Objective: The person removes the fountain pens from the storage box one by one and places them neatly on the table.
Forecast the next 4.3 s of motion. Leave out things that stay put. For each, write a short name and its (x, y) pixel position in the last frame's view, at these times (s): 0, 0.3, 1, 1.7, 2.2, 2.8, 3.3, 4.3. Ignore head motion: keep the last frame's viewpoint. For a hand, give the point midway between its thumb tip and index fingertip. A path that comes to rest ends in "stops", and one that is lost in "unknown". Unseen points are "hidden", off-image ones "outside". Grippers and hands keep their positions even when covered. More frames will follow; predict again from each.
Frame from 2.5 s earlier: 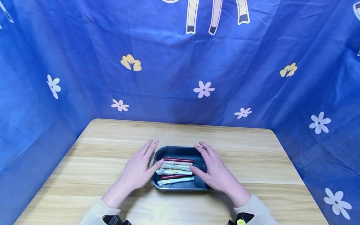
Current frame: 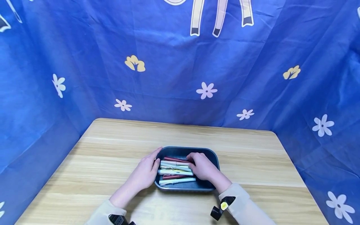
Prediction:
dark red fountain pen: (179, 160) (180, 162) (181, 161) (183, 158) (186, 155) (191, 153) (201, 152) (222, 148)
right hand: (177, 163) (177, 164) (178, 163) (177, 159) (179, 156) (187, 154) (200, 153) (222, 151)

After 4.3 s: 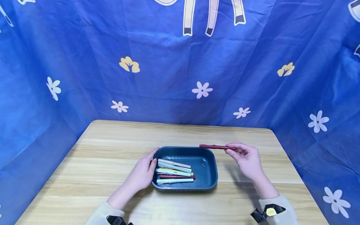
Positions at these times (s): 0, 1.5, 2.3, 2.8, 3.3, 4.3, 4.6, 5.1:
dark red fountain pen: (218, 147) (232, 153) (231, 159) (231, 159) (230, 159) stops
right hand: (218, 149) (232, 155) (228, 160) (226, 160) (227, 160) (223, 152) (219, 150) (210, 150)

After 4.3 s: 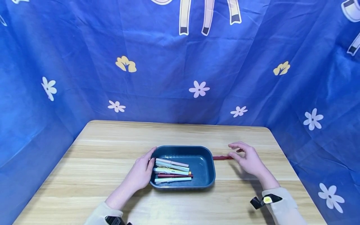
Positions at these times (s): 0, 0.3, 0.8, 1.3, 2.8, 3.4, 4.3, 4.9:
pale pink fountain pen: (172, 162) (172, 162) (172, 162) (172, 162) (172, 163) (172, 162) (172, 159) (176, 153)
right hand: (220, 150) (216, 149) (208, 149) (197, 150) (168, 163) (169, 164) (172, 160) (177, 152)

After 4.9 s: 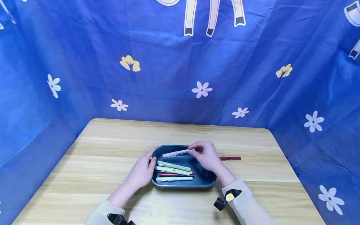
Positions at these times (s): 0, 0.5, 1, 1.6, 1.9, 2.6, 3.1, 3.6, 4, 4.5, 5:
pale pink fountain pen: (178, 153) (183, 149) (191, 151) (205, 148) (214, 147) (231, 150) (235, 155) (230, 163) stops
right hand: (179, 151) (187, 148) (196, 149) (211, 148) (220, 148) (236, 150) (238, 156) (233, 163) (231, 164) stops

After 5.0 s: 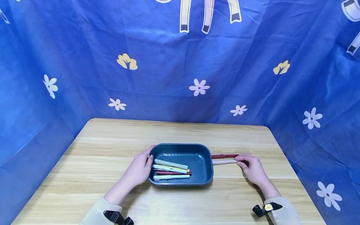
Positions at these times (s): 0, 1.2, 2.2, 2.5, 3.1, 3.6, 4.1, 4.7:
right hand: (228, 162) (227, 163) (228, 162) (224, 156) (201, 151) (181, 153) (171, 159) (168, 165)

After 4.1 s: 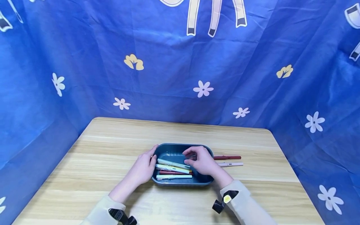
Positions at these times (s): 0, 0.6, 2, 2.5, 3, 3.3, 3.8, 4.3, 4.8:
pale green fountain pen: (174, 164) (174, 164) (174, 164) (173, 163) (176, 159) (177, 158) (180, 155) (186, 152) (196, 152)
right hand: (174, 159) (171, 164) (169, 165) (170, 164) (172, 163) (173, 160) (175, 155) (183, 153) (195, 153)

